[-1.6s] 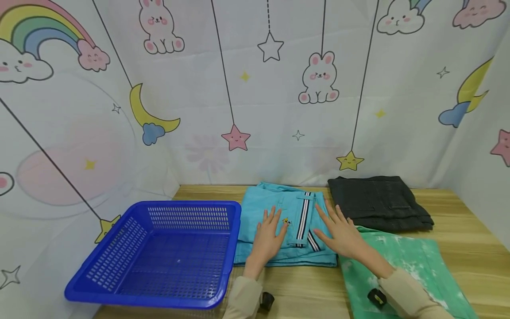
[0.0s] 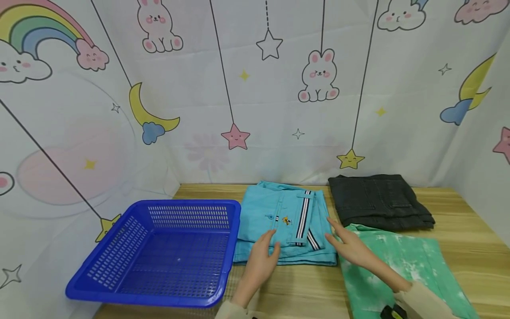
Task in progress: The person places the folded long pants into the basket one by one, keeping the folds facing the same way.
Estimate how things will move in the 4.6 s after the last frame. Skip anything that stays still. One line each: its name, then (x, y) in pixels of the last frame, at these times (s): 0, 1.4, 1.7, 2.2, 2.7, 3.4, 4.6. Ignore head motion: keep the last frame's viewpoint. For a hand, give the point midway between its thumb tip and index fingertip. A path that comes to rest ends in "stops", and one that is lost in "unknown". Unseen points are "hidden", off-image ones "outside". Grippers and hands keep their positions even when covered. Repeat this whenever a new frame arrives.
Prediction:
left hand: (273, 233) (256, 250) (254, 252) (251, 255) (244, 261) stops
right hand: (320, 224) (324, 236) (325, 237) (325, 240) (327, 244) (326, 251) (329, 262)

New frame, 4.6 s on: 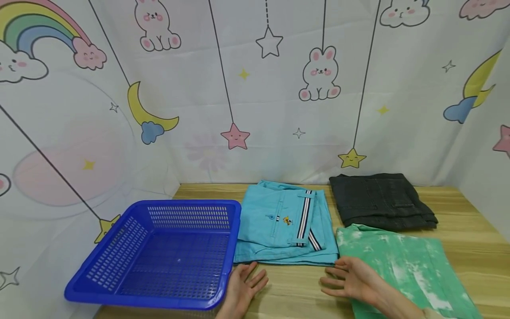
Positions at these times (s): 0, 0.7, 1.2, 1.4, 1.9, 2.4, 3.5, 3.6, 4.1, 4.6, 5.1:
left hand: (245, 262) (246, 257) (243, 257) (244, 255) (244, 255) (247, 254) (245, 250) stops
right hand: (330, 263) (326, 264) (331, 253) (331, 251) (329, 248) (331, 247) (331, 231) (331, 231) (321, 226) (318, 224) (313, 226)

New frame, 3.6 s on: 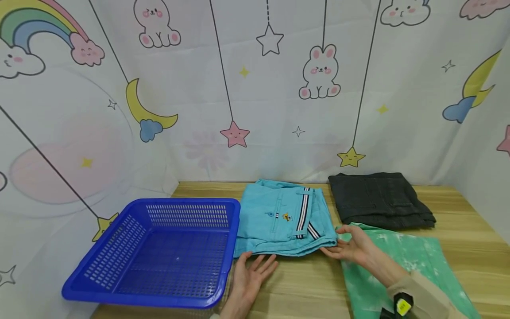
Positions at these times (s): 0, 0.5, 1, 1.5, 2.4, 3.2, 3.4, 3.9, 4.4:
light blue folded pants: (284, 218) (283, 218) (284, 218) (284, 218) (285, 218) (296, 223) (299, 226) (304, 230) (305, 233)
left hand: (244, 250) (248, 250) (247, 249) (248, 249) (248, 248) (243, 252) (245, 254) (252, 253) (258, 252)
right hand: (330, 230) (320, 225) (317, 223) (312, 225) unknown

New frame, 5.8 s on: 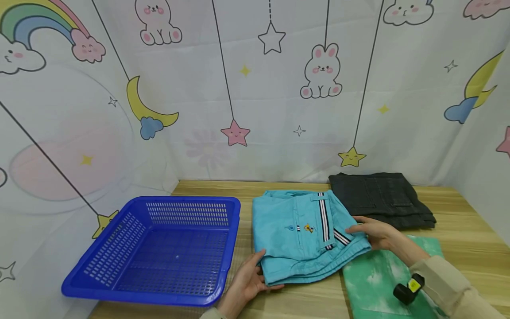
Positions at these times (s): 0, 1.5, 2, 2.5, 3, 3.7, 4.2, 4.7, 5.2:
left hand: (261, 248) (261, 251) (261, 250) (261, 250) (261, 249) (264, 250) (262, 244) (259, 235) (250, 230)
right hand: (343, 222) (342, 224) (344, 226) (343, 225) (343, 226) (344, 224) (347, 218) (347, 213) (343, 210)

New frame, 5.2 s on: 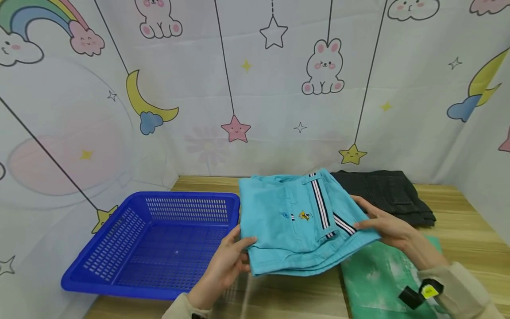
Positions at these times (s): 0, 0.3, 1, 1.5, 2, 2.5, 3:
light blue folded pants: (302, 222) (295, 220) (274, 216) (259, 217) (244, 221) (230, 227) (217, 230)
left hand: (250, 227) (238, 224) (215, 220) (198, 222) (182, 228) (168, 232) (153, 237)
right hand: (343, 208) (338, 208) (318, 208) (303, 211) (288, 215) (274, 223) (262, 226)

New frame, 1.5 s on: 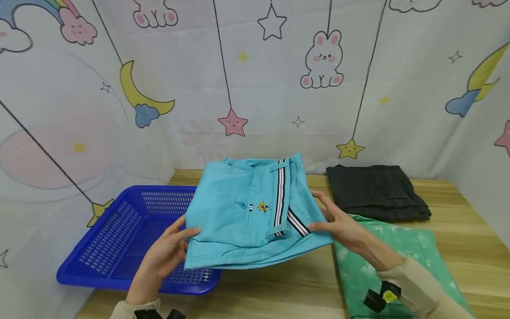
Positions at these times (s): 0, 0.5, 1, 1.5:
light blue folded pants: (257, 212) (241, 217) (227, 222) (213, 225)
left hand: (195, 217) (179, 223) (164, 227) (149, 231)
right hand: (300, 206) (285, 211) (271, 218) (260, 221)

